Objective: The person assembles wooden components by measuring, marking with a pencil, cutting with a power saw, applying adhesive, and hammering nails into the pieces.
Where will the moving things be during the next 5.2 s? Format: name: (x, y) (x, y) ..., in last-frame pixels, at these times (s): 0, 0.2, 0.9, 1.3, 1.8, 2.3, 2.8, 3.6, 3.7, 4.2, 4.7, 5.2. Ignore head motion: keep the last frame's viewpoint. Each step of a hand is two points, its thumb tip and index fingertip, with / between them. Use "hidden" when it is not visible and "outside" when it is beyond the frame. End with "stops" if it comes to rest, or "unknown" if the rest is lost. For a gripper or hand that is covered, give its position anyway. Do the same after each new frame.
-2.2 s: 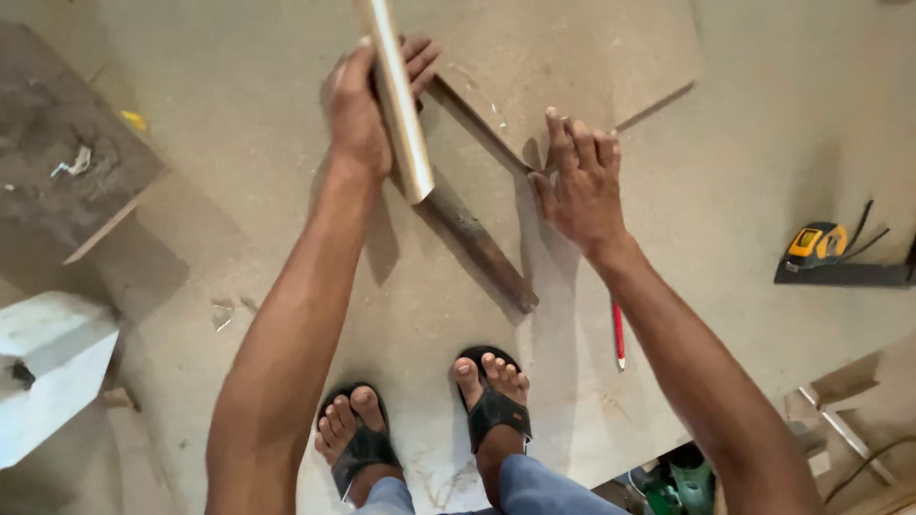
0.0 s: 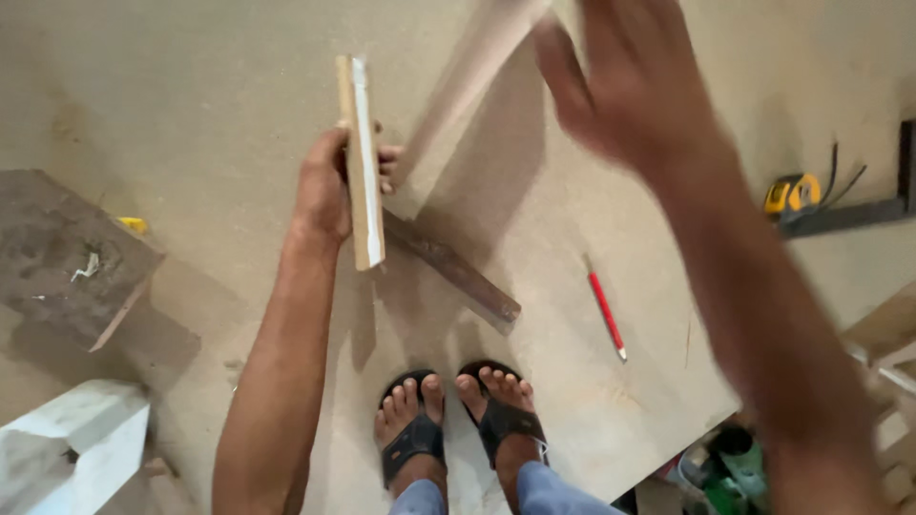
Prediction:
narrow wooden strip with nails: (361, 163) (426, 169) (539, 113) (561, 160) (564, 123) (567, 141) (525, 135) (528, 122) stops
wide wooden board: (469, 79) (611, 87) (628, 88) stops
left hand: (339, 124)/(380, 124) (407, 136)/(439, 143) (538, 130)/(542, 103) (578, 164)/(584, 129) (561, 136)/(541, 127) (448, 166)/(433, 140) (480, 167)/(462, 114) (533, 138)/(542, 101) (532, 138)/(540, 100) (532, 141)/(536, 102) stops
right hand: (553, 29)/outside (725, 177)/(762, 123) (703, 192)/(718, 166) (668, 201)/(686, 171) (606, 178)/(628, 139) (619, 163)/(627, 111) (573, 148)/(588, 101) (608, 147)/(621, 130) (609, 146)/(620, 129) (603, 148)/(613, 130) (606, 147)/(614, 137) (603, 145)/(609, 139)

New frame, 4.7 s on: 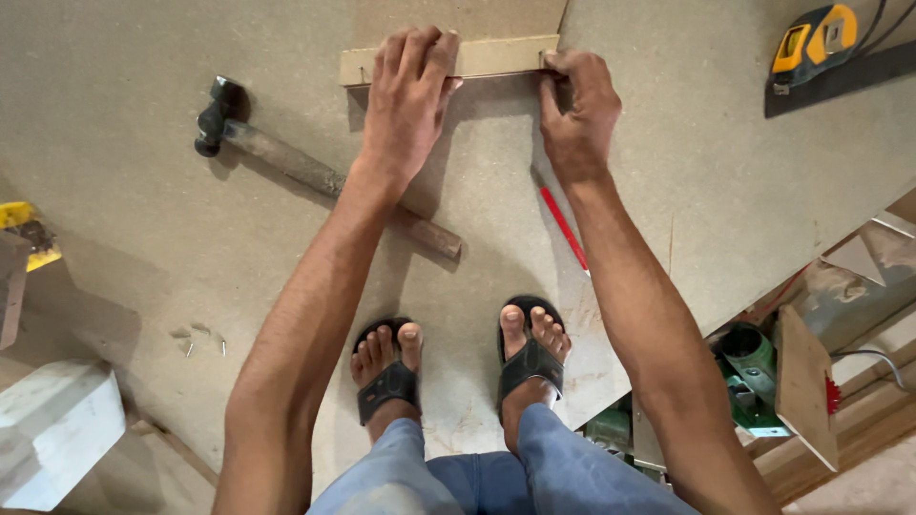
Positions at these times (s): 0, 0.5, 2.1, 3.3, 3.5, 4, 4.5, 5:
narrow wooden strip with nails: (449, 60) (447, 61) (439, 97) (448, 74) stops
ball-peen hammer with wooden handle: (326, 182) (326, 182) (550, 248) (686, 158) stops
right hand: (547, 76)/(552, 64) (543, 74)/(546, 67) (573, 296)/(585, 261) (537, 98)/(546, 60) (536, 96)/(544, 62) (536, 94)/(543, 63) (540, 95)/(546, 66) (539, 95)/(554, 57)

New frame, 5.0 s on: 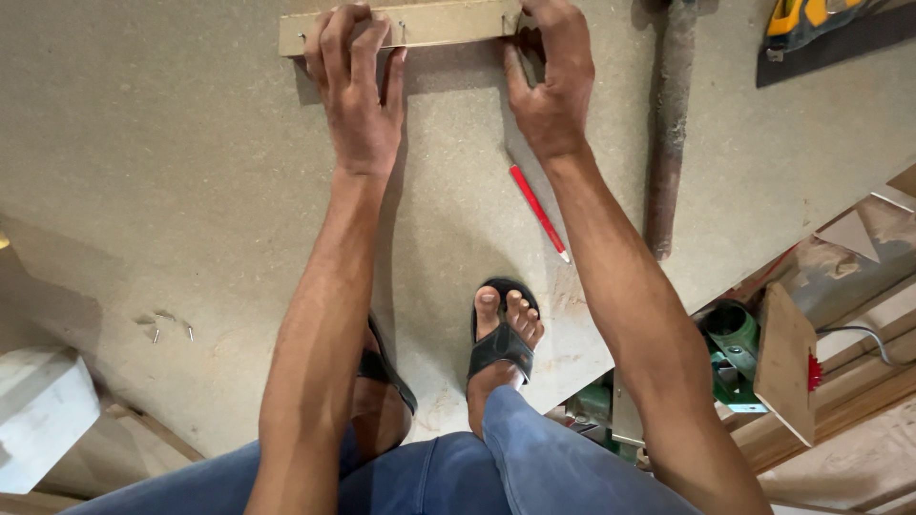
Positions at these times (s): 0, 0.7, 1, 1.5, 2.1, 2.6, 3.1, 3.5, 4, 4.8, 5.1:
left hand: (407, 53)/(388, 25) (408, 53)/(392, 32) (406, 53)/(390, 28) (411, 53)/(393, 33) (410, 52)/(392, 32) (475, 64)/(457, 27) (506, 46)/outside (508, 37)/outside (498, 43)/outside (505, 40)/outside (511, 36)/outside
right hand: (508, 47)/(519, 2) (498, 48)/(511, 11) (450, 55)/(514, 9) (456, 48)/(512, 7) (466, 52)/(526, 3) (551, 91)/(583, 58) (554, 71)/(602, 20) (528, 68)/(577, 10) (529, 71)/(576, 14) (523, 79)/(560, 19) (522, 75)/(571, 18)

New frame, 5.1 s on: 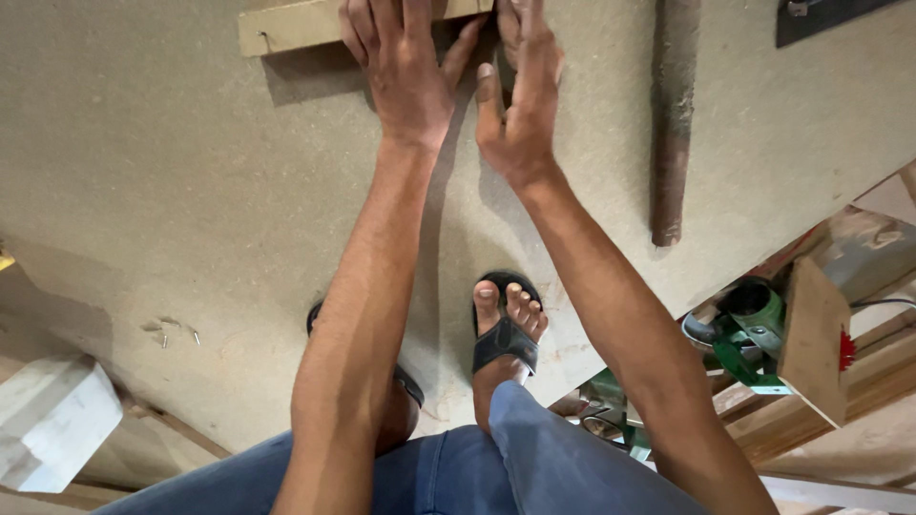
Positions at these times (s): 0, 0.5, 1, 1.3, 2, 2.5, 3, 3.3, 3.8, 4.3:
narrow wooden strip with nails: (366, 17) (369, 14) (367, 7) (364, 6) (353, 10) (351, 8) (355, 3) outside outside outside
ball-peen hammer with wooden handle: (673, 89) (673, 89) (673, 89) (673, 89) (566, 80) (552, 78) (625, 56) (593, 86) (819, 126) (637, 12)
left hand: (477, 20)/outside (479, 15)/outside (477, 17)/outside (480, 14)/outside (468, 19)/outside (475, 14)/outside (471, 11)/outside (467, 11)/outside outside (468, 1)/outside
right hand: (490, 64)/outside (495, 53)/outside (521, 46)/outside (622, 90)/(712, 46) (559, 144)/(584, 104) (549, 143)/(575, 102) (590, 163)/(618, 132) (558, 143)/(581, 126) (634, 197)/(653, 170) (596, 128)/(610, 118)

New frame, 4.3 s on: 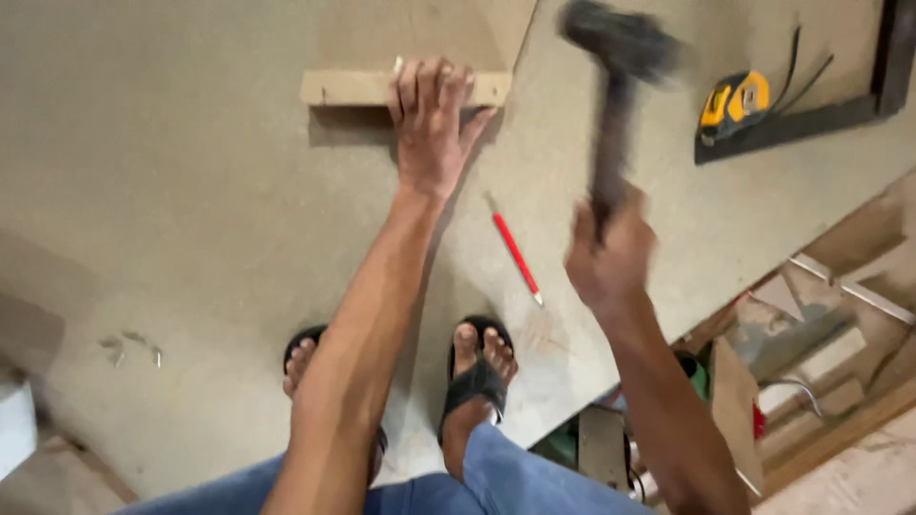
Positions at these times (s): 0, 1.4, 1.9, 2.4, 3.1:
ball-peen hammer with wooden handle: (611, 140) (650, 221) (622, 149) (637, 167) (637, 167)
left hand: (493, 112)/(468, 70) (492, 113)/(445, 50) (489, 110)/(461, 65) (493, 114)/(476, 67) (483, 111)/(457, 66)
right hand: (586, 210)/(595, 205) (580, 232)/(590, 228) (610, 194)/(662, 170) (519, 143)/(572, 77) (496, 16)/outside

